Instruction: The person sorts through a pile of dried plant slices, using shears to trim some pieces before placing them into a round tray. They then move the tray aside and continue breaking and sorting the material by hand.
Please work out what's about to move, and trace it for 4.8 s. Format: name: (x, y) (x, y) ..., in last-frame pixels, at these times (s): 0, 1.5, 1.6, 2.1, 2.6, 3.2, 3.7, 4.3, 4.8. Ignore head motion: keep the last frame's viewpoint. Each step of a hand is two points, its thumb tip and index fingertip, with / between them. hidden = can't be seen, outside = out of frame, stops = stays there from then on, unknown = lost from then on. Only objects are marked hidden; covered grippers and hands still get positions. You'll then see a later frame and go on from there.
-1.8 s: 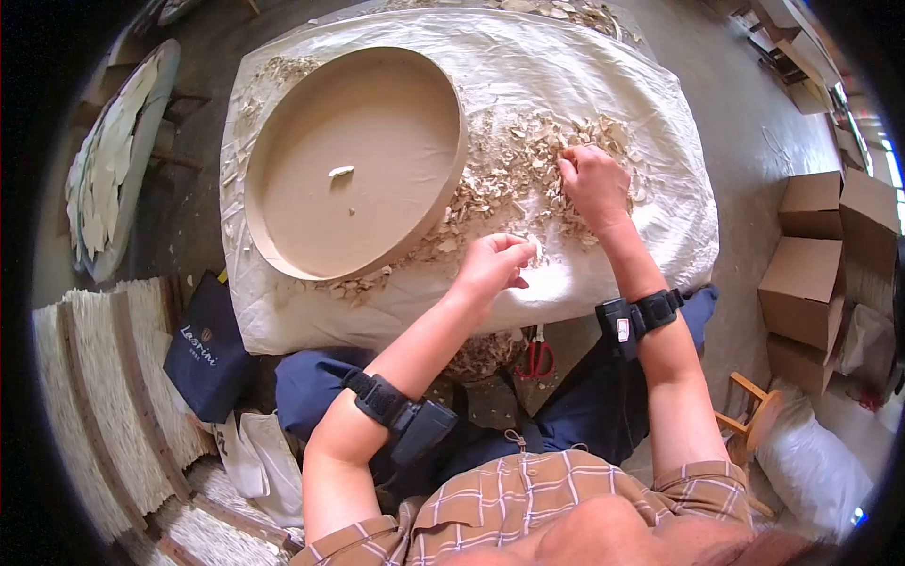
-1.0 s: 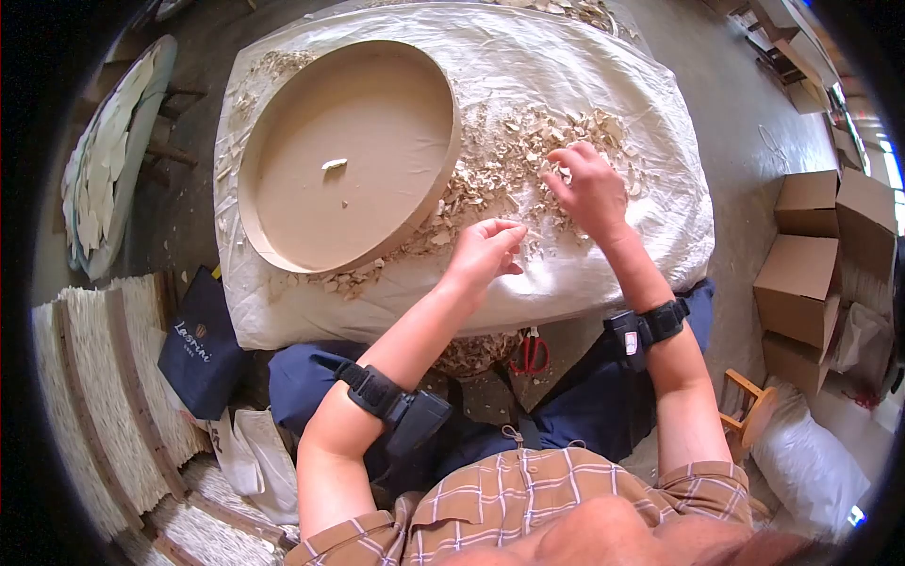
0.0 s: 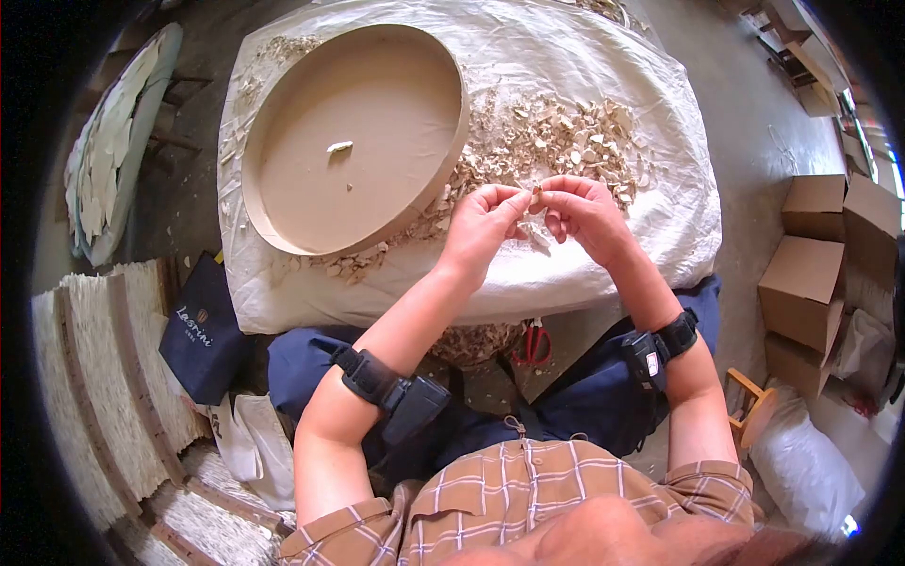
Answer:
red-handled shears: (534, 338) (534, 338) (534, 338) (534, 338) (531, 339) (616, 414) (656, 273) (617, 285) (625, 292)
small pale dried slice: (534, 195) (356, 140) stops
long narrow dried slice: (539, 242) (539, 242) (539, 242) (539, 242) (533, 230) (525, 213) (532, 210) (550, 214) (554, 219)
left hand: (529, 192)/(530, 196) (359, 146)/(343, 111) (371, 151)/(371, 112) (498, 219)/(510, 208) (536, 250)/(555, 237) (531, 226)/(534, 225) (526, 213)/(526, 209) (542, 219)/(543, 211) (551, 227)/(552, 218)
right hand: (546, 192)/(538, 192) (599, 298)/(588, 296) (575, 350)/(566, 353) (526, 339)/(537, 336) (530, 331)/(545, 332) (626, 416)/(616, 390) (611, 273)/(638, 232) (578, 293)/(605, 254) (581, 299)/(604, 264)

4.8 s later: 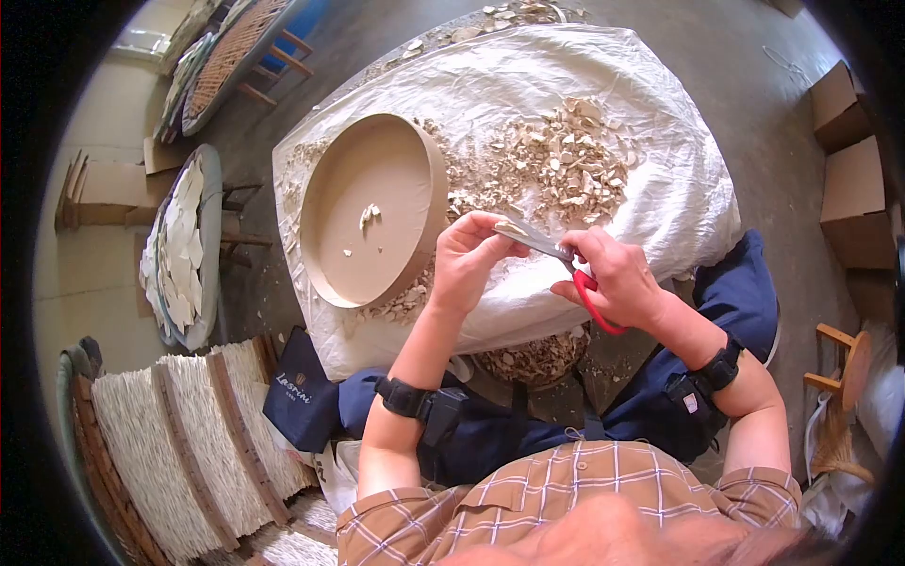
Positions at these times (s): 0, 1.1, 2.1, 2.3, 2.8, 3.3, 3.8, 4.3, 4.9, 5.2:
red-handled shears: (575, 266) (595, 272) (597, 263) (599, 262) (598, 267) (604, 248) (667, 206) (708, 191) (611, 251) (580, 250)
long narrow dried slice: (509, 226) (515, 225) (519, 239) (517, 244) (515, 260) (362, 199) (352, 181) stops
broad flat dried slice: hidden hidden hidden hidden hidden hidden hidden hidden (504, 191) (428, 196)
left hand: (507, 234)/(507, 227) (517, 231)/(518, 230) (514, 248)/(511, 238) (512, 253)/(508, 243) (514, 269)/(505, 259) (373, 199)/(363, 190) (516, 179)/(517, 173) (531, 141)/(526, 142) (511, 204)/(516, 201) (423, 210)/(424, 205)
right hand: (559, 287)/(572, 249) (572, 285)/(588, 268) (581, 280)/(588, 247) (584, 283)/(590, 249) (588, 292)/(589, 257) (607, 257)/(603, 236) (655, 209)/(658, 184) (670, 212)/(672, 185) (600, 254)/(583, 233) (580, 254)/(570, 240)

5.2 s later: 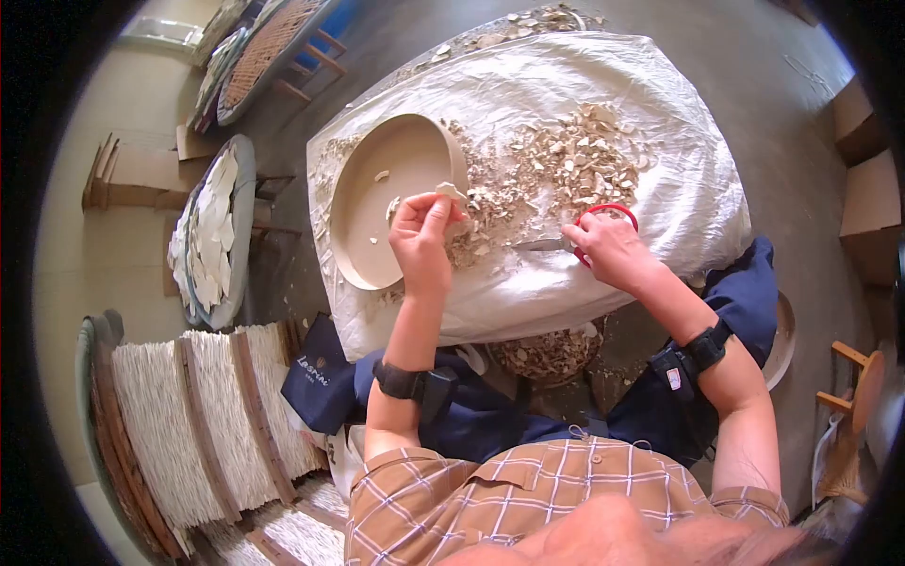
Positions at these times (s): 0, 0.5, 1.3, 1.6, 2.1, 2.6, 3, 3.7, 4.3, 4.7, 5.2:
red-handled shears: (578, 241) (500, 258) stops
broad flat dried slice: (450, 191) (414, 153) (414, 131) stops
small white dried chip: hidden hidden hidden hidden (578, 162) (530, 232) hidden hidden (396, 215) stops
left hand: (440, 200)/(442, 196) (398, 194)/(385, 178) (522, 257)/(529, 245) (495, 264)/(499, 257) (538, 257)/(534, 246) (515, 213)/(542, 217) (455, 191)/(473, 190) (396, 191)/(412, 175) (507, 215)/(518, 208) (490, 209)/(500, 207) (489, 216)/(497, 214)
right hand: (588, 250)/(579, 236) (584, 229)/(582, 230) (610, 170)/(608, 162) (593, 160)/(591, 155) (582, 156)/(581, 157) (531, 234)/(528, 225) (603, 156)/(601, 153) (587, 140)/(587, 140) (537, 214)/(526, 208) (568, 179)/(560, 174) (602, 167)/(597, 159)

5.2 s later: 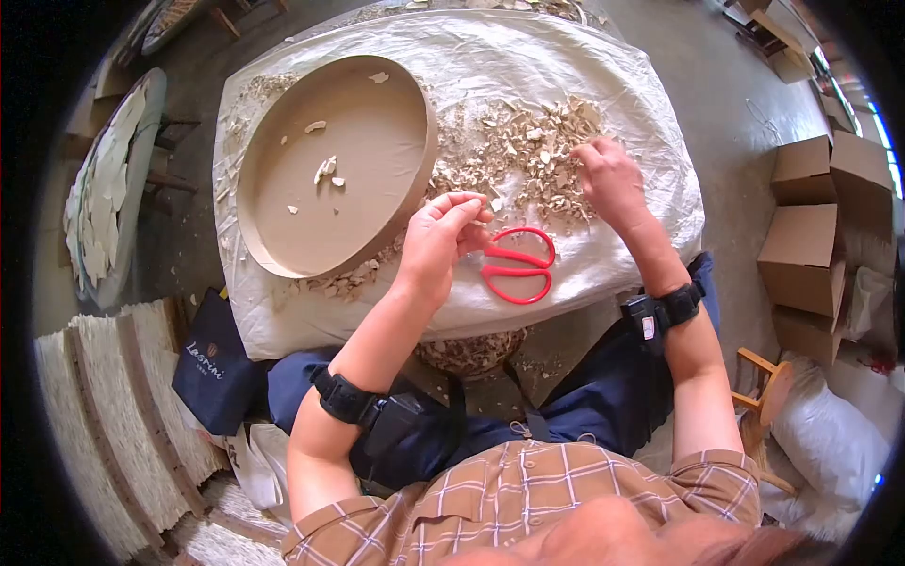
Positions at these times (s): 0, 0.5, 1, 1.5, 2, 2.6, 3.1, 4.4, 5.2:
rounded white dried slice: hidden hidden hidden hidden (576, 172) (500, 214) (344, 171) (368, 120) (368, 120)
left hand: (472, 202)/(480, 201) (480, 206)/(489, 205) (489, 211)/(498, 210) (500, 216)/(509, 218) (504, 219)/(511, 220) (498, 209)/(516, 218) (345, 138)/(344, 121) (370, 153)/(386, 137) (401, 158)/(422, 153)
right hand: (589, 169)/(585, 160) (593, 147)/(597, 150) (549, 177)/(546, 168) (590, 168)/(585, 158) (576, 174)/(572, 168) (512, 237)/(508, 225) (591, 163)/(593, 161) (575, 101)/(571, 100) (588, 103)/(587, 100)

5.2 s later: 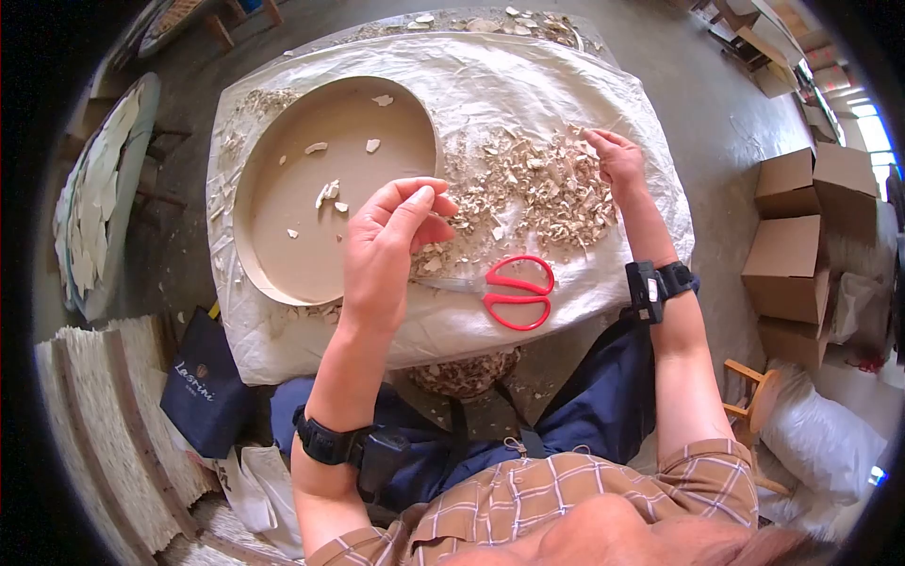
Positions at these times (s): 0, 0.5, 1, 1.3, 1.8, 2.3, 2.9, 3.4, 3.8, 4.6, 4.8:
irregular pale dried slice: hidden hidden hidden hidden hidden (579, 207) (547, 239) (521, 216) (526, 221) (550, 225) (535, 235)
left hand: (421, 191)/(440, 186) (488, 228)/(511, 232) (481, 228)/(509, 223) (487, 232)/(503, 219) (491, 240)/(500, 211) (451, 193)/(451, 168) (532, 250)/(540, 233) (518, 222)/(522, 219) (513, 218)/(517, 210) (495, 222)/(492, 205) (529, 240)/(529, 233)
right hand: (588, 133)/(586, 129) (565, 203)/(564, 210) (559, 219)/(543, 208) (522, 249)/(515, 236) (511, 256)/(512, 249) (614, 172)/(569, 180) (593, 186)/(524, 214) (588, 189)/(523, 219) (552, 220)/(533, 219) (557, 230)/(549, 229) (545, 241)/(536, 241)

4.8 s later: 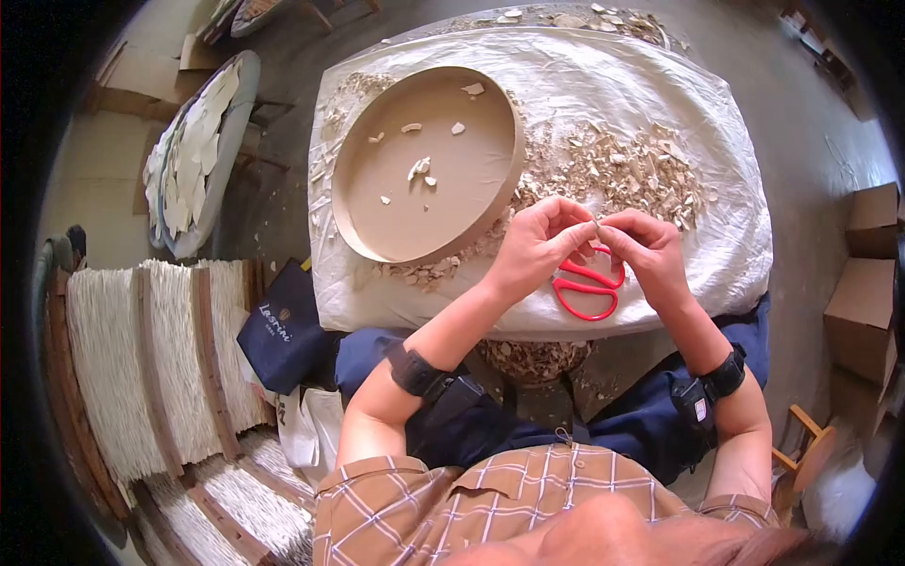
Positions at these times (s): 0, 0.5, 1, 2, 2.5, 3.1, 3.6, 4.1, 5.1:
irregular pale dried slice: (597, 222) (598, 226) (612, 238) hidden hidden hidden hidden hidden hidden
left hand: (589, 226)/(592, 220) (588, 223)/(593, 222) (601, 239)/(608, 237) (503, 166)/(502, 155) (557, 204)/(557, 198) (598, 231)/(595, 224) (601, 230)/(603, 225) (586, 229)/(591, 226) (572, 233)/(579, 232)
right hand: (605, 229)/(598, 229) (609, 231)/(599, 227) (624, 235)/(615, 243) (654, 169)/(658, 169) (663, 174)/(666, 173) (649, 224)/(643, 221) (642, 237)/(636, 231) (631, 202)/(626, 183) (711, 167)/(704, 155)

